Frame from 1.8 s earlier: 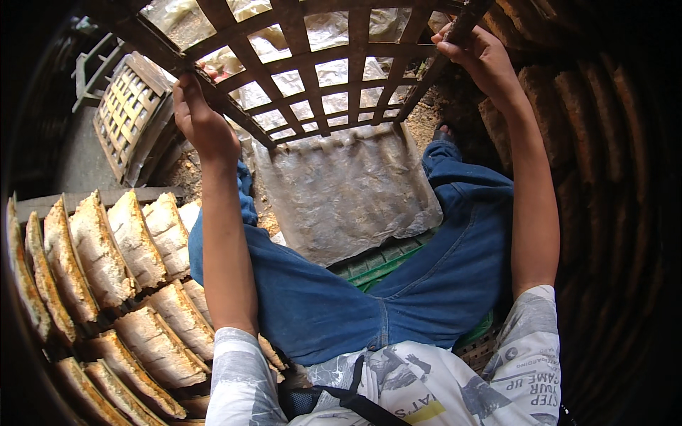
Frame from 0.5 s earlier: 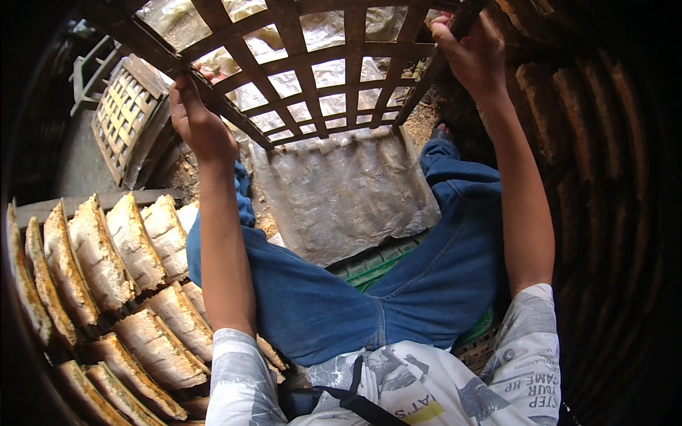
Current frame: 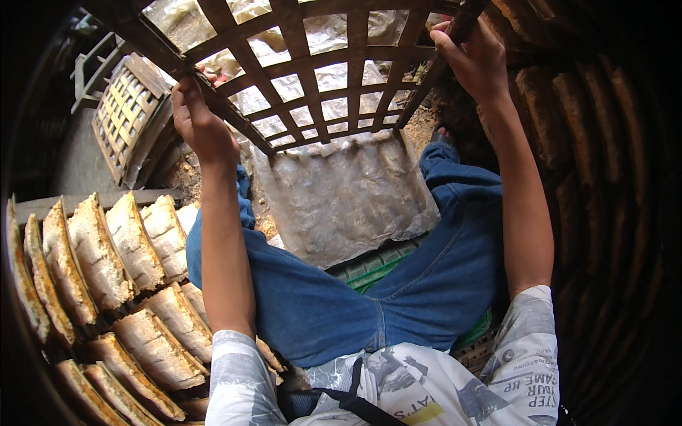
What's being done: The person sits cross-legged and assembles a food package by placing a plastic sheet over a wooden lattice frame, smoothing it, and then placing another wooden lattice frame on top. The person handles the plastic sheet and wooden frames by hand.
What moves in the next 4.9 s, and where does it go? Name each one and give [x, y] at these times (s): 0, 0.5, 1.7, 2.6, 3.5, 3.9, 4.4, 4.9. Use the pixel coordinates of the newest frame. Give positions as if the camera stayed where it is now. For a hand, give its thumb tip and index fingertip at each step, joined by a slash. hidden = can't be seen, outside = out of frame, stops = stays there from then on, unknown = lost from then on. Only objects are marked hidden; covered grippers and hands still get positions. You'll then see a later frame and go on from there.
wooden lattice frame: [325, 62] [331, 56] [324, 34] [327, 42] [321, 56] stops
left hand: [182, 81]/[197, 69] [185, 86]/[199, 73] [192, 91]/[207, 83] [185, 89]/[204, 74] [187, 93]/[203, 75] [229, 109]/[228, 101] [216, 111]/[217, 98] [275, 149]/[270, 141]
right hand: [443, 30]/[452, 7] [465, 5]/outside [480, 39]/[472, 25] [441, 86]/[441, 75] [438, 85]/[435, 76] [445, 75]/[443, 66] stops

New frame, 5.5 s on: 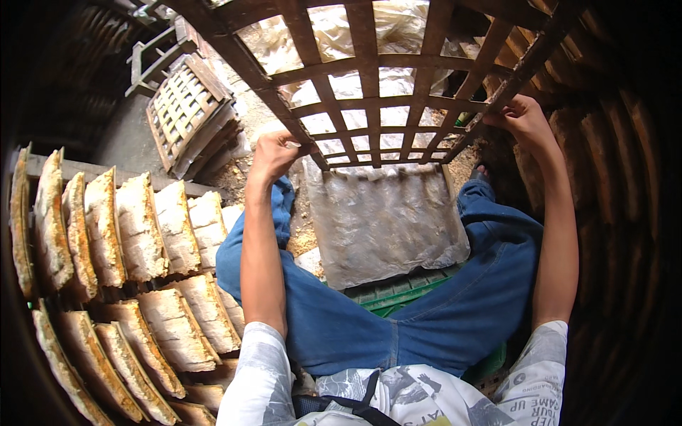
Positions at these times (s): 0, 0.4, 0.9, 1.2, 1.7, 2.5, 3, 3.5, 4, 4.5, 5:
wooden lattice frame: [382, 85] [382, 74] [383, 71] [384, 71] [382, 73] [367, 89] [371, 86] [369, 98] [358, 105] [362, 105] [367, 108]
left hand: [314, 146]/[310, 137] [273, 101]/[270, 88] [305, 136]/[302, 122] [264, 101]/[284, 90] [261, 96]/[288, 90] [257, 98]/[280, 98] [242, 105]/[265, 100] [250, 108]/[268, 106] [250, 112]/[272, 108] stops
right hand: [489, 118]/[488, 109] [489, 120]/[489, 111] [486, 119]/[488, 108] [510, 79]/[533, 53] [407, 200]/[397, 171] [412, 231]/[400, 210] [405, 118]/[377, 91] [405, 250]/[395, 228] [421, 119]/[408, 79] [407, 146]/[396, 113] [419, 241]/[410, 218]

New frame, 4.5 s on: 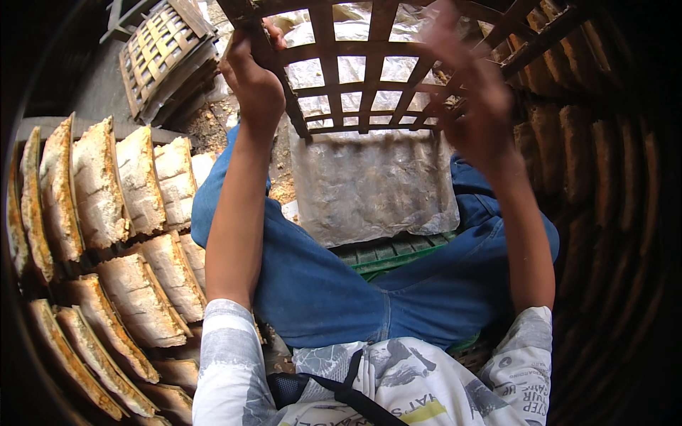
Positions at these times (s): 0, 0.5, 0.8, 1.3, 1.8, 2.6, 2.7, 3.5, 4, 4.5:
wooden lattice frame: [378, 47] [383, 50] [380, 47] [397, 7] [401, 16] [397, 9] [400, 11] [388, 8] [393, 10] [385, 6]
left hand: [236, 34]/[270, 31] [241, 34]/[271, 32] [238, 37]/[271, 36] [240, 38]/[272, 38] [244, 45]/[276, 49] [243, 41]/[274, 41] stops
right hand: [424, 100]/[422, 61] [409, 205]/[401, 180] [461, 57]/[484, 1] [542, 38]/[559, 48] [469, 49]/[503, 75] [505, 48]/[528, 51] [504, 45]/[526, 49] [494, 48]/[517, 41] [456, 48]/[480, 44] [428, 36]/[455, 31]

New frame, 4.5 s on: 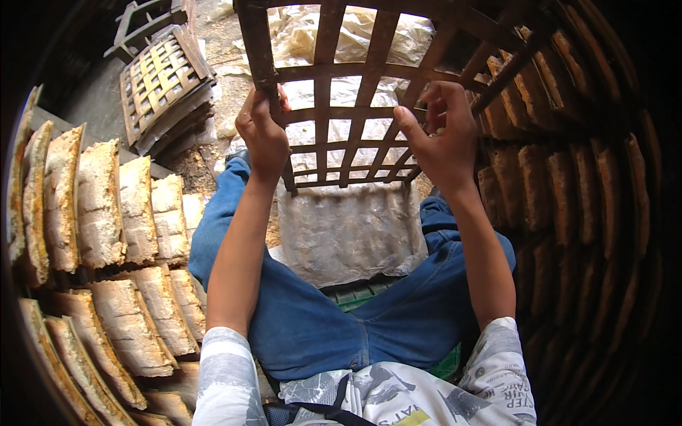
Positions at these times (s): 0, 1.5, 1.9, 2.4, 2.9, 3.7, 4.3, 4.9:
wooden lattice frame: [375, 77] [371, 76] [376, 79] [374, 77] [368, 73] [368, 75] [363, 80] [361, 84]
right hand: [407, 105]/[428, 100] [377, 117]/[392, 76] [372, 230]/[362, 204] [394, 143]/[393, 102] [413, 109]/[427, 69] [403, 115]/[430, 58] [369, 147]/[361, 102] [362, 233]/[351, 211]

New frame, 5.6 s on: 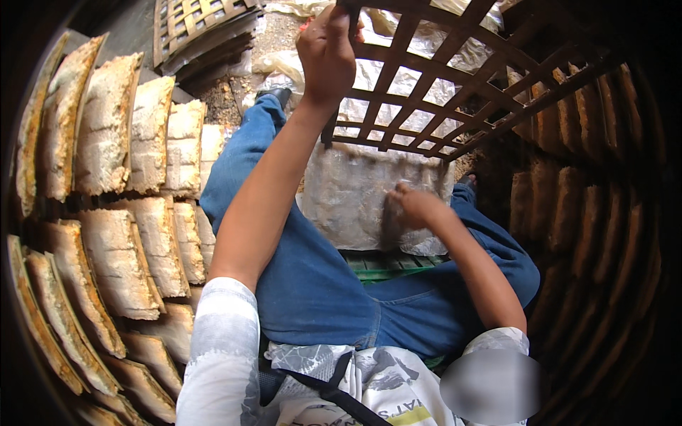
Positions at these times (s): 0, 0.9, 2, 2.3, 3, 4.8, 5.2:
wooden lattice frame: [448, 49] [442, 56] [443, 50] [433, 58] [413, 61] [526, 122] [496, 126]
left hand: [338, 6]/[362, 15] [333, 8]/[360, 20] [324, 13]/[353, 16] [332, 9]/[354, 24] [263, 10]/[296, 12] [379, 26]/[370, 28] [396, 44]/[389, 54]
right hand: [401, 206]/[392, 182] [415, 149]/[410, 118] [418, 123]/[421, 83] [413, 170]/[414, 144] [528, 114]/[544, 93] [609, 168]/[596, 101] [589, 157]/[571, 107]

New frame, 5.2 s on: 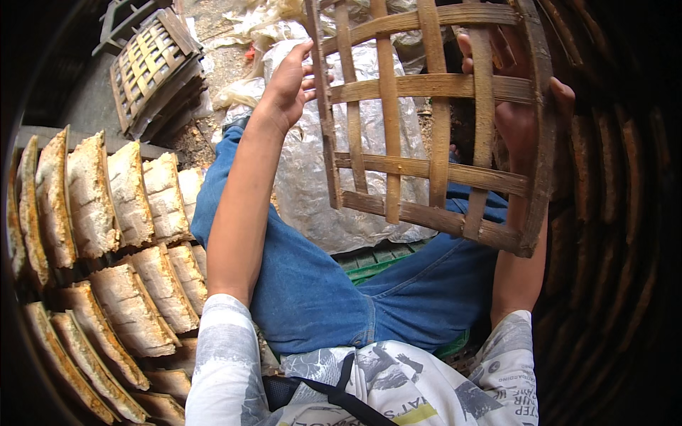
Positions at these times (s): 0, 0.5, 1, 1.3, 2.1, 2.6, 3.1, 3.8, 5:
wooden lattice frame: [421, 85] [371, 77] [346, 71] [350, 66] [353, 60] [355, 60] [352, 62] [359, 61] [360, 60]
left hand: [310, 44]/[315, 55] [260, 35]/[272, 48] [236, 33]/[263, 55] [241, 31]/[266, 56] [240, 33]/[267, 62] [241, 32]/[270, 59] [235, 36]/[268, 61] [250, 32]/[279, 57] [245, 31]/[276, 57]
right hand: [539, 77]/[502, 32] [464, 60]/[463, 58] [412, 82]/[439, 36] [371, 176]/[352, 132] [377, 124]/[371, 85] [372, 136]/[362, 100] [367, 161]/[347, 123] [361, 113]/[346, 59] [377, 159]/[367, 113]

